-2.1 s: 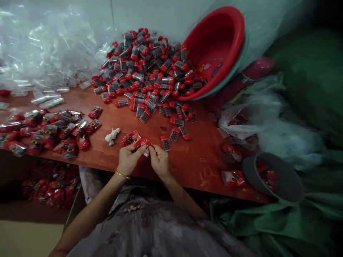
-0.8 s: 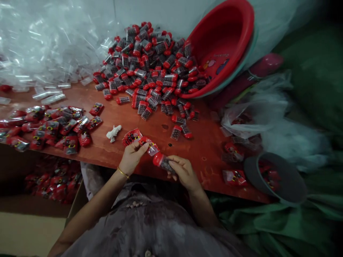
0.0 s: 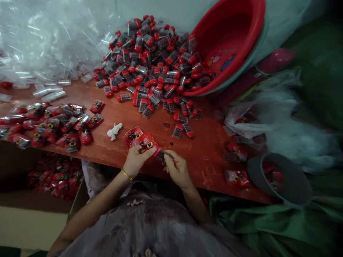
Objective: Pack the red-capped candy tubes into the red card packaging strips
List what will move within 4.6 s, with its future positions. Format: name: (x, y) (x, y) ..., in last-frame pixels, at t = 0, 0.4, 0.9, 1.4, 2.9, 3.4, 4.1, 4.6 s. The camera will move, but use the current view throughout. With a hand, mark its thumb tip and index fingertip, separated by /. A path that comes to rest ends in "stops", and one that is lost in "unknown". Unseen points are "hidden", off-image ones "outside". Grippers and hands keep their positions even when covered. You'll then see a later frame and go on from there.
red-capped candy tube: (159, 153) (154, 148) (150, 146) (151, 145) hidden hidden hidden hidden
red printed packaging sleeve: hidden hidden hidden hidden hidden hidden (137, 137) (150, 137)
left hand: (158, 149)/(155, 147) (156, 147)/(155, 149) (156, 143)/(154, 148) (162, 147)/(161, 149) (77, 115)/(87, 118) (116, 131)/(116, 128) (138, 138)/(139, 134) (150, 142)/(148, 136)
right hand: (164, 155)/(160, 156) (162, 155)/(157, 154) (159, 154)/(154, 155) (156, 155)/(152, 155) (170, 138)/(173, 129) (171, 142)/(174, 133) (172, 142)/(173, 136) (154, 140)/(151, 147)

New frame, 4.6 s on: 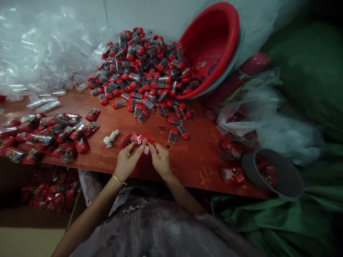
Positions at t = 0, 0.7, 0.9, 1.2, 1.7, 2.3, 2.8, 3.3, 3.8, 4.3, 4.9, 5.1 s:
red-capped candy tube: (173, 136) (173, 136) (169, 139) (165, 160) (161, 157) (156, 153) (148, 152) (148, 150) (149, 154) (147, 153) (140, 151) (135, 151)
red printed packaging sleeve: (146, 142) (145, 141) (145, 144) (148, 146) (148, 146) (146, 146) (143, 148) (148, 147) (149, 152) (148, 151) (142, 148) (136, 149)
left hand: (146, 147)/(144, 141) (147, 139)/(144, 144) (146, 141)/(144, 147) (148, 144)/(147, 149) (150, 147)/(150, 144) (155, 150)/(152, 153) (154, 148)/(155, 149) (158, 154)/(157, 158) (157, 156)/(158, 157) (153, 159)/(154, 164) (145, 155)/(149, 159) (143, 157)/(144, 159)
right hand: (150, 145)/(148, 152) (171, 137)/(176, 138) (169, 142)/(171, 141) (168, 164)/(168, 161) (163, 157)/(163, 157) (158, 157)/(158, 154) (154, 158)/(151, 157) (152, 160)/(151, 161) (154, 161)/(152, 160) (149, 164)/(156, 163) (143, 163)/(142, 155) (138, 162)/(138, 157)

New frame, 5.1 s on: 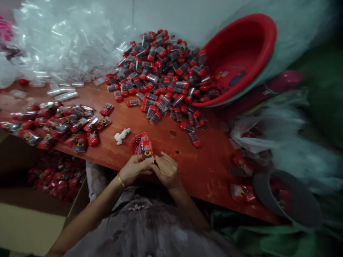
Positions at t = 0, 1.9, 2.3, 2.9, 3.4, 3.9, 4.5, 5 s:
red-capped candy tube: (195, 139) (195, 139) (195, 139) (187, 157) (186, 156) (182, 173) (179, 165) (174, 158)
red printed packaging sleeve: hidden (154, 142) (157, 144) (155, 146) (155, 149) (161, 154) (161, 150) (158, 148)
right hand: (149, 163)/(149, 158) (159, 147)/(155, 152) (161, 149)/(159, 156) (190, 161)/(184, 151) (181, 158)/(183, 154) (179, 172)/(173, 174) (174, 166)/(168, 165) (168, 163)/(162, 162)

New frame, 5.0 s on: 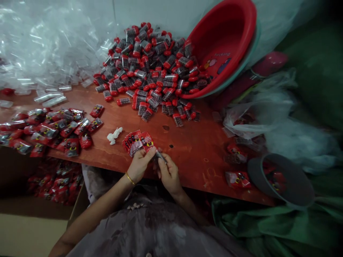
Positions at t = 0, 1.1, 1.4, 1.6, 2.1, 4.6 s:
red-capped candy tube: (155, 151) (165, 150) (164, 156) (166, 156) (165, 151) hidden
red printed packaging sleeve: (149, 144) (164, 149) (164, 156) (166, 155) (165, 149) hidden
bunch of red-capped candy tubes: hidden hidden hidden hidden (157, 103) (150, 109)
left hand: (158, 148)/(160, 153) (166, 158)/(167, 152) (165, 161)/(165, 153) (165, 161)/(166, 152) (162, 160)/(163, 148) unknown
right hand: (160, 158)/(155, 158) (168, 154)/(163, 151) (168, 159)/(163, 155) (167, 159)/(164, 149) (163, 158)/(161, 157) (142, 94)/(147, 89)

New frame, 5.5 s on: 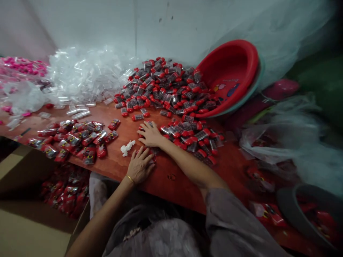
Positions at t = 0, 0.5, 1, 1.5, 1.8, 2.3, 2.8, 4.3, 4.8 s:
bunch of red-capped candy tubes: (185, 134) (185, 137) (189, 144) stops
red-capped candy tube: hidden hidden (173, 157) (173, 157) (173, 157) (173, 157) (173, 157) (170, 184) (168, 179)
red printed packaging sleeve: hidden hidden hidden (148, 158) (147, 158) (151, 156) (151, 162) (156, 168) (156, 166)
left hand: (154, 164)/(154, 155) (137, 150)/(135, 143) (144, 153)/(142, 146) (146, 157)/(148, 156) (146, 158)/(147, 157) (151, 160)/(151, 154) (154, 166)/(153, 164) (158, 166)/(153, 171) (162, 171)/(159, 167)
right hand: (140, 139)/(138, 132) (164, 143)/(162, 136) (171, 177)/(165, 174) (171, 175)/(166, 174) (171, 175)/(166, 174) (155, 160)/(150, 164) (157, 165)/(153, 171) (175, 186)/(169, 183) (171, 182)/(167, 177)

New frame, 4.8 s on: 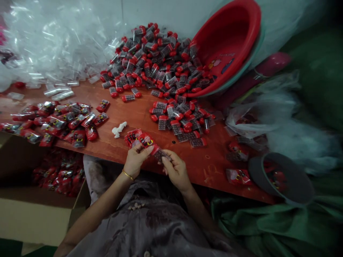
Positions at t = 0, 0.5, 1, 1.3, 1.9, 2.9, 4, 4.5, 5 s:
red-capped candy tube: (160, 155) (155, 149) (153, 145) (155, 144) (152, 146) hidden hidden hidden hidden
red printed packaging sleeve: (148, 143) (148, 140) (148, 138) (151, 136) (148, 142) hidden hidden hidden hidden
red printed packaging sleeve: hidden hidden hidden hidden hidden (137, 140) (145, 135) (146, 143) (147, 143)
left hand: (154, 147)/(151, 145) (153, 145)/(154, 147) (154, 144)/(155, 149) (152, 144)/(154, 150) (159, 145)/(158, 147) unknown
right hand: (163, 157)/(159, 153) (157, 156)/(155, 153) (154, 155)/(154, 155) (159, 153)/(157, 154) (154, 155)/(153, 155) (169, 134)/(174, 125) (149, 141)/(146, 145) (153, 145)/(150, 151) (172, 149)/(171, 142)

